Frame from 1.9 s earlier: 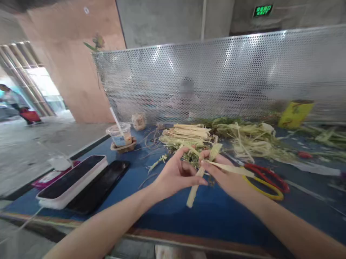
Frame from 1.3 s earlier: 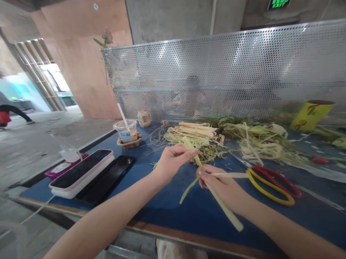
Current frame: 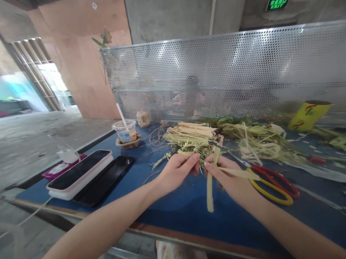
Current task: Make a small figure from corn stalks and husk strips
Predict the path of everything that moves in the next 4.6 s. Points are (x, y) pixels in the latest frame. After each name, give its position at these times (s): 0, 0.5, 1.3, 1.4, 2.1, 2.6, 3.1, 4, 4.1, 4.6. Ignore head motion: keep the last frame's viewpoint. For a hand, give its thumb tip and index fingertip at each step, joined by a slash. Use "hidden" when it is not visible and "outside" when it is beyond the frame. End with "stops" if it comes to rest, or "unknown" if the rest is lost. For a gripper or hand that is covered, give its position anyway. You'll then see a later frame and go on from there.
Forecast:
knotted corn husk strip figure: (209, 166) (214, 161) (207, 160) (207, 161) (203, 167) (199, 161) (199, 162) (205, 169) (206, 165) (207, 167)
left hand: (200, 153)/(198, 174) (205, 159)/(202, 170) (213, 179)/(204, 176) (212, 173)/(203, 165) (209, 173)/(205, 172) (202, 158)/(200, 171) (202, 158)/(201, 171) (207, 172)/(206, 169) (208, 173)/(208, 161) (211, 177)/(197, 155)
right hand: (204, 163)/(206, 170) (211, 155)/(211, 164) (219, 150)/(202, 148) (219, 150)/(201, 147) (202, 179)/(195, 151) (204, 166)/(196, 165) (204, 166)/(201, 166) (220, 169)/(234, 188) (215, 172)/(217, 172) (206, 169)/(203, 161)

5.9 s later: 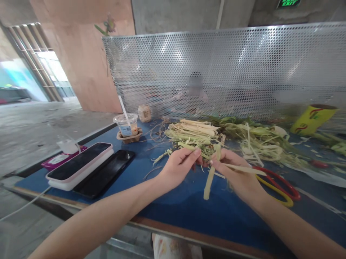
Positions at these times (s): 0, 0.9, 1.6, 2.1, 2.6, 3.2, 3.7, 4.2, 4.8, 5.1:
knotted corn husk strip figure: (212, 164) (205, 161) (206, 163) (209, 167) (209, 167) (203, 162) (201, 155) (200, 159) (207, 161) (201, 155)
left hand: (205, 155)/(205, 167) (215, 173)/(209, 162) (210, 166)/(206, 167) (213, 172)/(207, 174) (213, 169)/(207, 174) (207, 160)/(201, 160) (202, 150)/(202, 153) (204, 159)/(204, 158) (209, 166)/(207, 161) (202, 157)/(199, 154)
right hand: (210, 161)/(214, 166) (215, 157)/(201, 146) (221, 161)/(208, 142) (223, 166)/(211, 161) (216, 159)/(218, 162) (221, 165)/(221, 171) (215, 174)/(201, 170) (213, 166)/(204, 163) (211, 160)/(210, 162) (215, 161)/(211, 161)

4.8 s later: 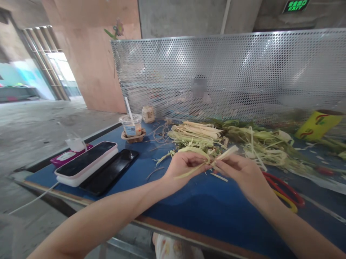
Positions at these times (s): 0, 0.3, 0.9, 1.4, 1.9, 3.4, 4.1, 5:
knotted corn husk strip figure: (210, 163) (204, 157) (208, 162) (213, 165) (213, 168) (212, 175) (212, 174) (212, 171)
left hand: (212, 168)/(210, 162) (206, 159)/(202, 155) (211, 169)/(215, 169) (216, 169)/(217, 175) (218, 167)/(220, 178) (213, 169)/(209, 181) (213, 167)/(210, 179) (210, 163)/(207, 176)
right hand: (214, 162)/(213, 164) (218, 163)/(215, 163) (216, 165)/(207, 153) (217, 162)/(219, 142) (223, 172)/(209, 155) (227, 180)/(214, 179) (223, 177)/(215, 178) (220, 167)/(213, 164)

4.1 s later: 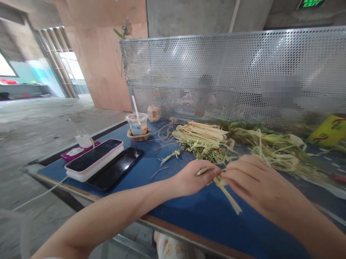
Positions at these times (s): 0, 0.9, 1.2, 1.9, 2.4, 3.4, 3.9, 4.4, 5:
knotted corn husk strip figure: (220, 177) (220, 174) (220, 173) (217, 169) (216, 163) (223, 165) (210, 150) (225, 169) (227, 169)
left hand: (221, 170)/(217, 182) (218, 165)/(214, 179) (217, 165)/(213, 178) (217, 160)/(211, 173) (215, 158)/(211, 168) (228, 173)/(226, 168) (216, 155)/(217, 158) (219, 174)/(220, 174) (214, 163)/(214, 174)
right hand: (232, 181)/(223, 181) (229, 170)/(221, 166) (232, 171)/(224, 171) (223, 177)/(224, 167) (222, 180)/(214, 176) (226, 178)/(223, 176) (234, 191)/(218, 188) (223, 175)/(219, 160) (221, 172)/(219, 167)

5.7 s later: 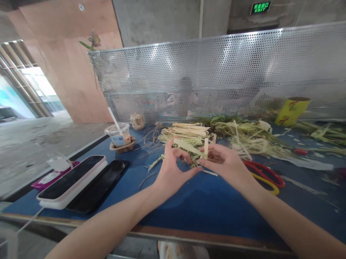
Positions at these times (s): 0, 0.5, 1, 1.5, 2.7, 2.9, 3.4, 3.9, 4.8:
knotted corn husk strip figure: (202, 158) (203, 154) (198, 159) (200, 163) (192, 165) (195, 161) (199, 167) (199, 163) (199, 160)
left hand: (201, 167)/(181, 137) (199, 167)/(168, 132) (200, 163)/(199, 166) (203, 169)/(204, 168) (198, 165)/(196, 165) (197, 167)/(196, 153) (199, 171)/(189, 143) (194, 161)/(195, 148) (198, 171)/(195, 158)
right hand: (199, 159)/(200, 153) (200, 157)/(199, 154) (199, 157)/(192, 151) (199, 158)/(196, 162) (210, 154)/(211, 155) (210, 163)/(203, 157) (197, 171)/(196, 166) (196, 165)/(199, 165) (201, 154)/(197, 155)

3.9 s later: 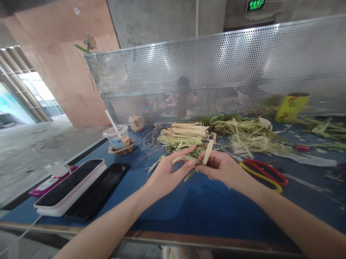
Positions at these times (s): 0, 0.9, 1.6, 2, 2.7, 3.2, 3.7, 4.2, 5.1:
knotted corn husk strip figure: (199, 164) (198, 160) (196, 164) (189, 161) (192, 160) (197, 170) (199, 164) (194, 167) (196, 162)
left hand: (194, 162)/(194, 149) (198, 172)/(194, 158) (201, 165)/(201, 170) (196, 163)/(194, 162) (196, 163)/(197, 154) (199, 172)/(189, 146) (196, 168)/(193, 145) (191, 158)/(200, 156) (199, 167)/(199, 161)
right hand: (195, 166)/(199, 166) (201, 155)/(197, 156) (202, 155)/(193, 156) (197, 171)/(194, 157) (203, 169)/(201, 170) (196, 175)/(192, 174) (199, 164)/(200, 165) (194, 168)/(195, 171) (199, 157)/(195, 164)

